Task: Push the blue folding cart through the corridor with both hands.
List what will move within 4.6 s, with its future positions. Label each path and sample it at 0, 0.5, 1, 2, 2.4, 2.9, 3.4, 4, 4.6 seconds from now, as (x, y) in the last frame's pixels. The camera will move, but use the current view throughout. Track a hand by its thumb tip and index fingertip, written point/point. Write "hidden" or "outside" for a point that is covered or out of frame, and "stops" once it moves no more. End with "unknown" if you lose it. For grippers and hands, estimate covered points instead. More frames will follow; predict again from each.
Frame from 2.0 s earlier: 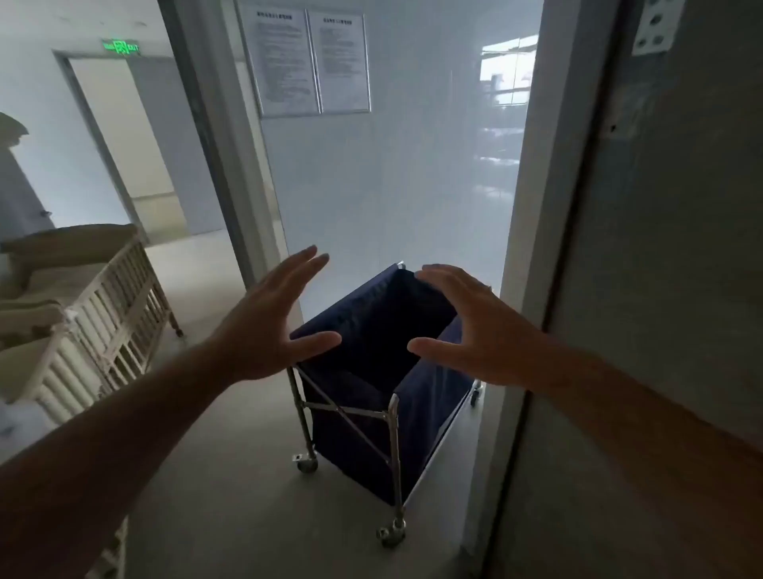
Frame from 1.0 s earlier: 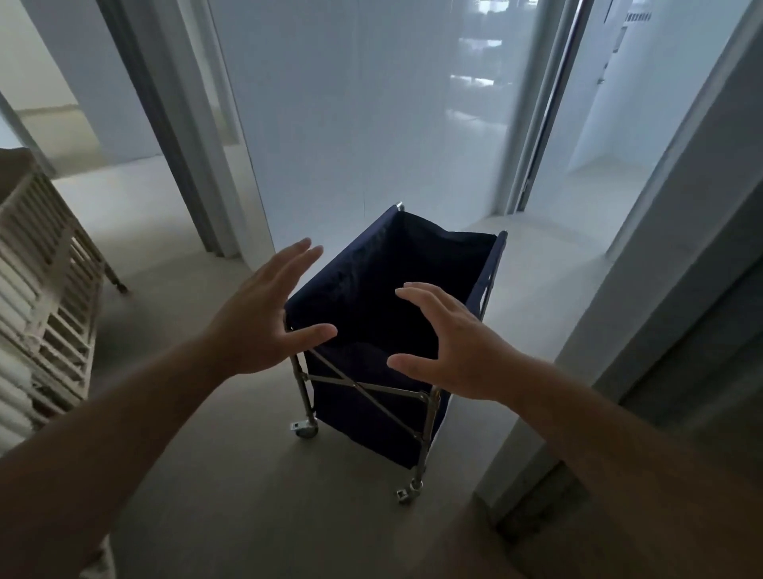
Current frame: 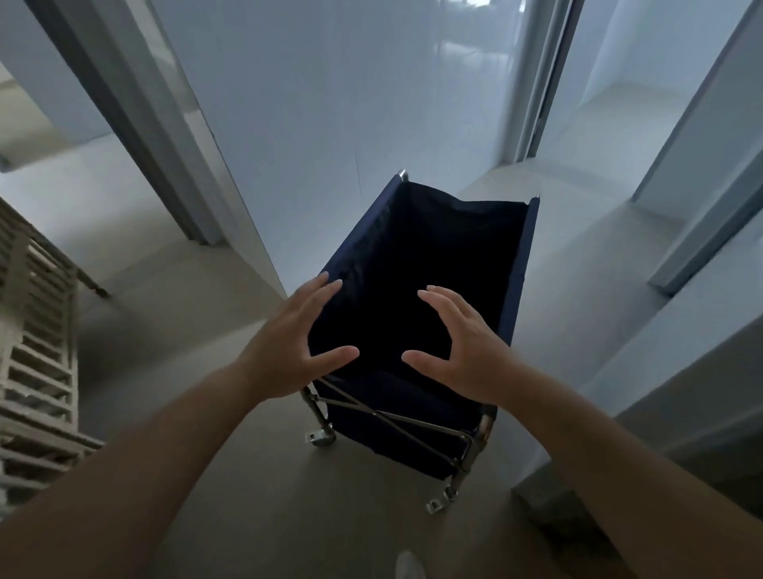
blue fabric folding cart: (411, 316) (411, 316) (411, 316) (430, 310) (432, 305) (444, 294) (461, 271) (479, 252) (500, 233)
left hand: (353, 351)/(339, 278) (376, 306)/(367, 252) (354, 303)/(352, 272) (320, 344)/(335, 321) (330, 329)/(345, 307) (349, 306)/(364, 284) (376, 275)/(391, 255) (402, 247)/(417, 231) (431, 211)/(445, 198)
right hand: (406, 354)/(419, 290) (417, 306)/(433, 261) (401, 316)/(428, 286) (446, 388)/(461, 373) (449, 381)/(465, 371) (457, 355)/(474, 346) (473, 316)/(489, 307) (492, 286)/(507, 281) (508, 247)/(522, 245)

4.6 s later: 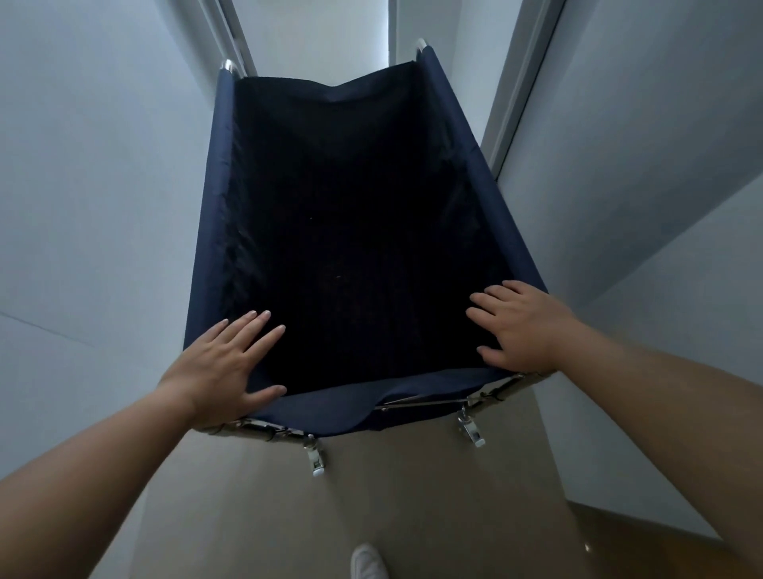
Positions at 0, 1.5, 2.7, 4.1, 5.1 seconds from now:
blue fabric folding cart: (352, 251) (328, 74) outside outside outside
left hand: (284, 385)/(277, 322) (277, 162)/(271, 137) (269, 55)/(267, 38) outside outside
right hand: (479, 349)/(476, 313) (404, 139)/(403, 121) (371, 48)/(375, 38) outside outside

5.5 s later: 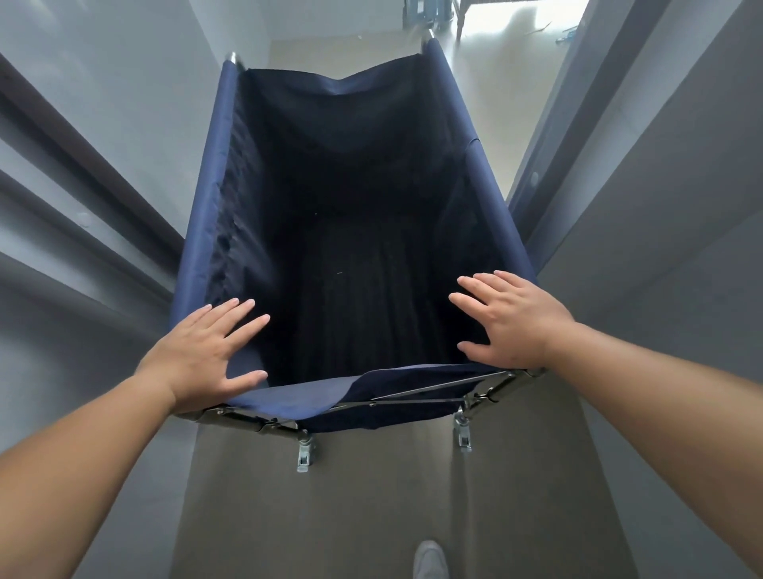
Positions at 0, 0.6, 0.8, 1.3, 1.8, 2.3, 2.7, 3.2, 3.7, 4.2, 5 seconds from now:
blue fabric folding cart: (348, 241) (341, 182) (332, 156) (318, 103) (316, 78) (325, 46) (326, 26) (318, 3) outside outside outside
left hand: (263, 370)/(263, 314) (268, 297)/(266, 253) (262, 259)/(262, 222) (254, 192)/(256, 166) (258, 159)/(259, 136) (273, 123)/(270, 105) (277, 96)/(275, 80) (275, 64)/(273, 51) (271, 32)/(272, 17) (271, 20)/(271, 8) outside
right hand: (459, 342)/(454, 292) (442, 270)/(442, 233) (428, 239)/(431, 206) (400, 175)/(406, 151) (395, 145)/(401, 125) (398, 107)/(402, 90) (395, 84)/(398, 70) (383, 55)/(387, 44) (372, 30)/(377, 19) (368, 14)/(372, 8) outside

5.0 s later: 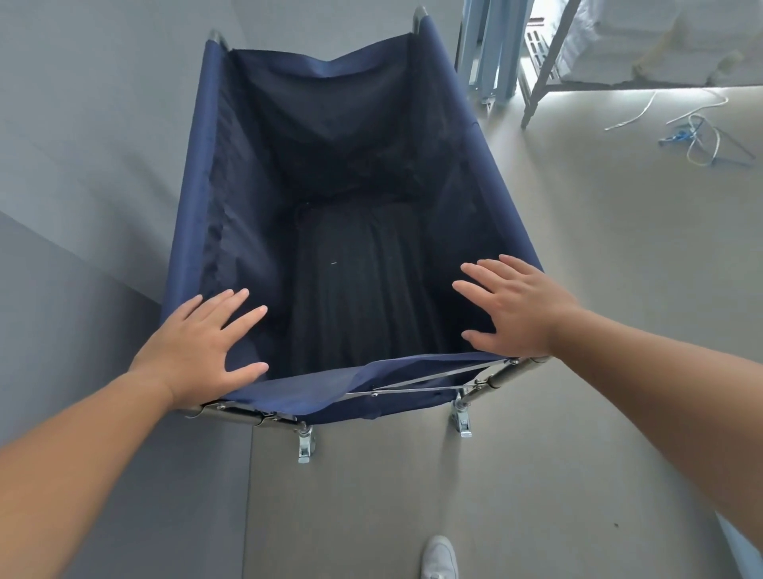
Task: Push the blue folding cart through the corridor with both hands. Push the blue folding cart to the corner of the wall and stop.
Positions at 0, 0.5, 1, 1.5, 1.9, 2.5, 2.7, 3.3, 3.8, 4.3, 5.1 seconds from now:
blue fabric folding cart: (341, 227) (326, 179) (304, 121) (291, 93) (289, 73) (289, 32) (288, 26) (272, 4) outside outside outside
left hand: (261, 363)/(259, 306) (254, 294)/(252, 248) (236, 215)/(237, 178) (229, 174)/(230, 138) (229, 148)/(230, 113) (235, 100)/(235, 73) (232, 95)/(232, 70) (217, 66)/(219, 44) (207, 43)/(210, 23) (206, 40)/(212, 18) (194, 6)/outside
right hand: (466, 333)/(463, 286) (440, 273)/(440, 235) (404, 207)/(408, 177) (385, 171)/(391, 147) (377, 148)/(382, 123) (368, 99)/(373, 80) (365, 96)/(370, 76) (340, 70)/(348, 54) (325, 54)/(336, 40) (321, 46)/(334, 36) (255, 4)/outside

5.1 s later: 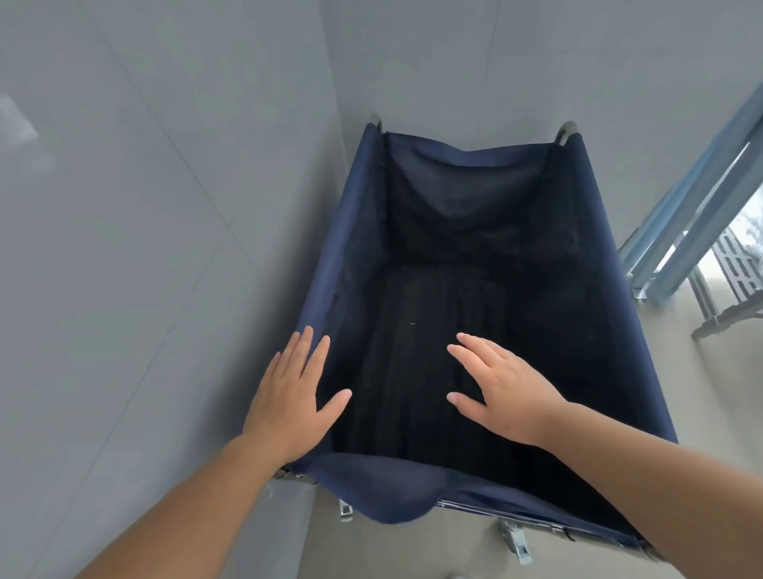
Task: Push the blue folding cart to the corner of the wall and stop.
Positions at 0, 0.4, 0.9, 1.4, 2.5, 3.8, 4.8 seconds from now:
blue fabric folding cart: (467, 313) (456, 304) (438, 284) (432, 267) (425, 254) (414, 257) (399, 261)
left hand: (342, 387)/(319, 332) (339, 357)/(310, 310) (337, 354)/(304, 311) (335, 347)/(301, 307) (329, 340)/(297, 300) (308, 351)/(281, 299) (303, 335)/(269, 292)
right hand: (449, 393)/(451, 342) (364, 338)/(379, 289) (312, 283)/(336, 243) (298, 281)/(306, 252) (289, 273)/(297, 255) (276, 271)/(287, 252) (269, 270)/(282, 248)

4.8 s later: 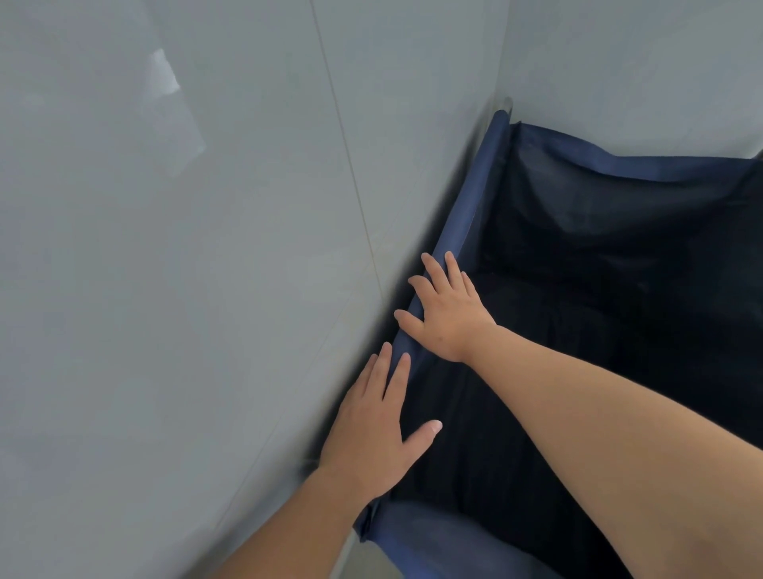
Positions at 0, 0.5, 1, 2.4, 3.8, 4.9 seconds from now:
blue fabric folding cart: (587, 346) (583, 348) (585, 350) (654, 439) (621, 434) (599, 429)
left hand: (438, 421)/(403, 349) (434, 417)/(400, 346) (433, 415)/(398, 346) (533, 498)/(513, 353) (429, 557)/(436, 461) (435, 554)/(451, 461)
right hand: (400, 309)/(413, 278) (397, 308)/(411, 278) (398, 306)/(411, 276) (680, 475)/(709, 374) outside outside

